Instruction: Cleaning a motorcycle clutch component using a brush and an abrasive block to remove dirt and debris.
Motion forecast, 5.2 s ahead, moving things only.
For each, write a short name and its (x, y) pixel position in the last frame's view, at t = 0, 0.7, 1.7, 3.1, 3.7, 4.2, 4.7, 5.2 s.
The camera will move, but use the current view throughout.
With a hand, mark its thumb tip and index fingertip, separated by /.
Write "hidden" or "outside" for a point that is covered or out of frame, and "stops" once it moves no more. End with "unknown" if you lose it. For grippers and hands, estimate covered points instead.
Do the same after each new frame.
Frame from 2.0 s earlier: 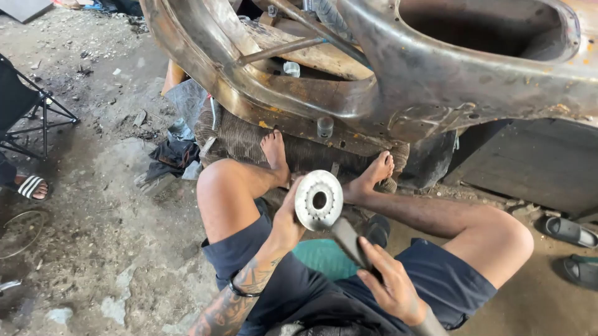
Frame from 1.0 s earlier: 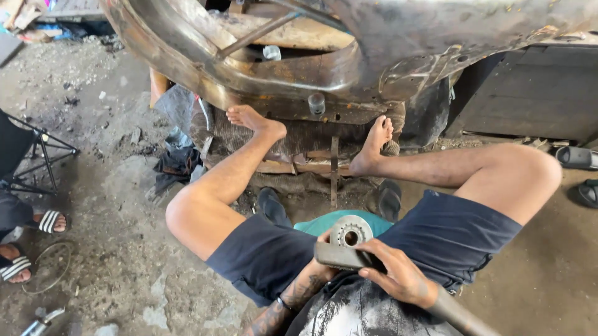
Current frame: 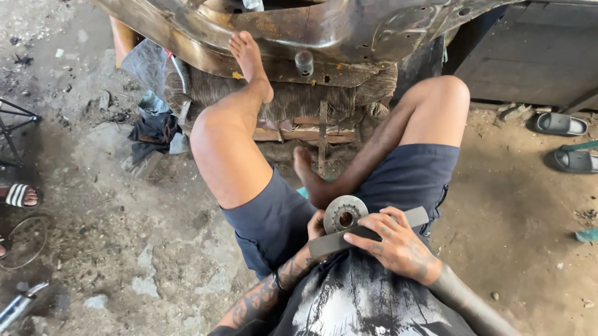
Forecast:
round metal clutch pulley: (346, 217) (339, 202) (336, 196) (332, 180) (333, 191) stops
dark wire brush: (368, 233) (367, 197) (357, 192) (353, 190) (362, 179) (364, 176) (365, 179) (365, 174)
left hand: (341, 239)/(333, 232) (336, 210)/(332, 205) (346, 220)/(336, 203) (331, 177)/(329, 184) (325, 181)/(333, 184) (320, 183)/(333, 184) stops
right hand: (365, 239)/(346, 235) (367, 205)/(350, 198) (354, 204)/(344, 201) (351, 197)/(336, 195) (360, 184)/(347, 177) (362, 182)/(347, 175) (361, 184)/(347, 179) (362, 180)/(350, 172)

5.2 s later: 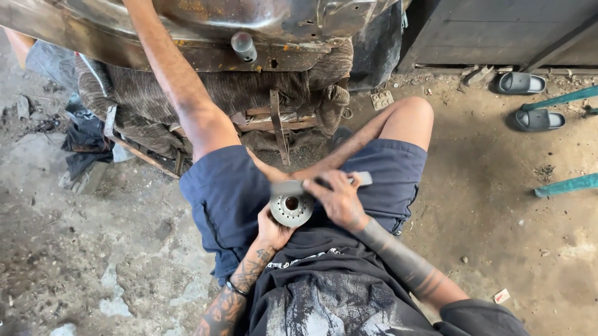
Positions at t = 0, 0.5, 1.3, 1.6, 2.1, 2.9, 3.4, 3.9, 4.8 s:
round metal clutch pulley: (292, 204) (294, 206) (292, 207) (290, 201) (290, 201) (307, 215) (286, 195) stops
dark wire brush: (320, 184) (322, 183) (320, 188) (313, 205) (309, 210) (302, 189) (299, 204) (304, 206) (303, 208)
left hand: (277, 197)/(288, 196) (281, 198)/(290, 199) (279, 200)/(288, 199) (281, 201)/(289, 201) (290, 203)/(292, 201) (292, 215)/(300, 196) (276, 203)/(280, 183) stops
right hand: (318, 191)/(303, 184) (322, 190)/(308, 183) (317, 197)/(304, 191) (314, 214)/(298, 214) (310, 219)/(293, 217) (312, 197)/(304, 175) (311, 216)/(304, 196) (317, 222)/(307, 200) (315, 225)/(306, 204)

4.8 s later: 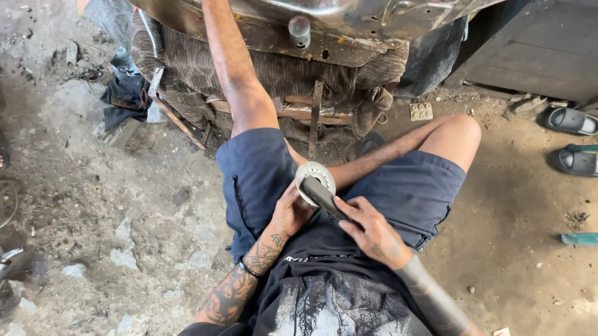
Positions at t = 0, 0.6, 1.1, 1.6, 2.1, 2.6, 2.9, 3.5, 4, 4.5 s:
dark wire brush: (331, 203) (343, 188) (339, 184) (339, 180) (323, 201) (322, 203) (333, 185) (324, 186) (331, 181) (335, 186)
right hand: (341, 222)/(335, 200) (354, 205)/(349, 185) (348, 203)/(344, 180) (343, 210)/(336, 188) (337, 219)/(329, 199) (335, 216)/(328, 196) (346, 209)/(337, 186) (334, 207)/(328, 185) (344, 196)/(335, 176) (348, 205)/(341, 185)

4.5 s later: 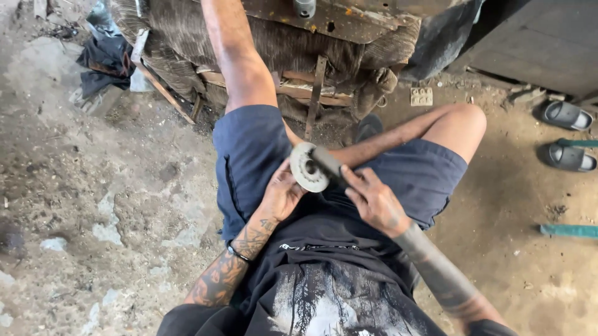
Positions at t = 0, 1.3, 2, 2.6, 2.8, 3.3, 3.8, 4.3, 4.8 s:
round metal clutch pulley: (309, 168) (303, 158) (309, 174) (316, 170) (280, 154) (248, 171) (148, 164) (154, 144) (49, 109)
dark wire brush: (336, 171) (331, 183) (328, 167) (324, 174) (384, 170) (433, 213) outside outside outside
left hand: (298, 176)/(299, 155) (291, 167)/(296, 148) (301, 175)/(303, 156) (306, 176)/(309, 157) (265, 163)/(265, 145) (221, 170)/(232, 151) (126, 172)/(138, 159) (152, 94)/(177, 86) (173, 61)/outside
right hand: (349, 192)/(344, 171) (345, 203)/(336, 180) (343, 188)/(336, 164) (334, 195)/(329, 173) (388, 193)/(385, 169) (440, 220)/(438, 187) outside outside outside

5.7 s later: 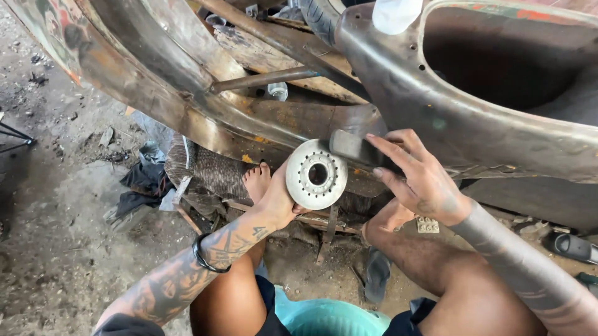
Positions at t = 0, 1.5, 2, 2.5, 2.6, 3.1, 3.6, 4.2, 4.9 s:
round metal clutch pulley: (317, 175) (327, 185) (328, 180) (330, 179) (328, 176) stops
dark wire brush: (372, 155) (339, 188) (341, 188) (347, 183) (342, 183) (343, 182) (351, 184) (346, 186) (357, 170)
left hand: (305, 142)/(307, 177) (316, 161)/(328, 184) (313, 165)/(330, 176) (313, 169)/(327, 160) (313, 167)/(326, 161) (314, 173)/(322, 164) (312, 171)/(322, 164) (308, 169)/(320, 153) (307, 169)/(320, 152)
right hand: (376, 173)/(368, 142) (354, 195)/(338, 169) (354, 194)/(339, 170) (356, 191)/(344, 165) (352, 191)/(340, 166) (353, 192)/(342, 163) (359, 191)/(348, 162) (356, 195)/(343, 165) (362, 187)/(352, 158)

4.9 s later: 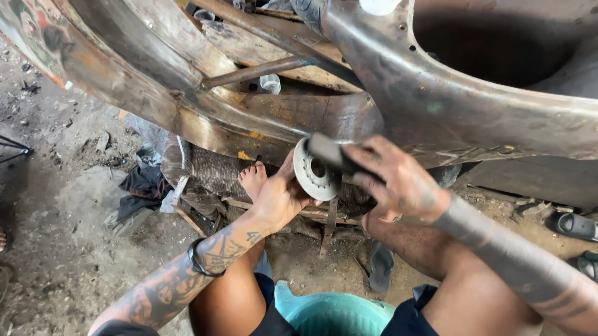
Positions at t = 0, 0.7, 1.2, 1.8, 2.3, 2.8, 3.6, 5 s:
round metal clutch pulley: (317, 168) (314, 171) (307, 164) (298, 159) (302, 157) (310, 158) (307, 162) (308, 171)
dark wire brush: (349, 161) (340, 168) (330, 179) (348, 155) (380, 134) (353, 150) (347, 157) (351, 155)
left hand: (298, 163)/(310, 144) (296, 162)/(312, 162) (288, 160)/(298, 157) (280, 150)/(294, 150) (282, 169)/(291, 136) (292, 172)/(295, 143) (287, 173)/(293, 146) (282, 171)/(295, 145)
right hand: (355, 177)/(342, 149) (351, 182)/(334, 159) (350, 186)/(332, 159) (363, 169)/(347, 143) (393, 151)/(381, 119) (367, 169)/(348, 142) (364, 174)/(345, 145) (375, 180)/(353, 155)

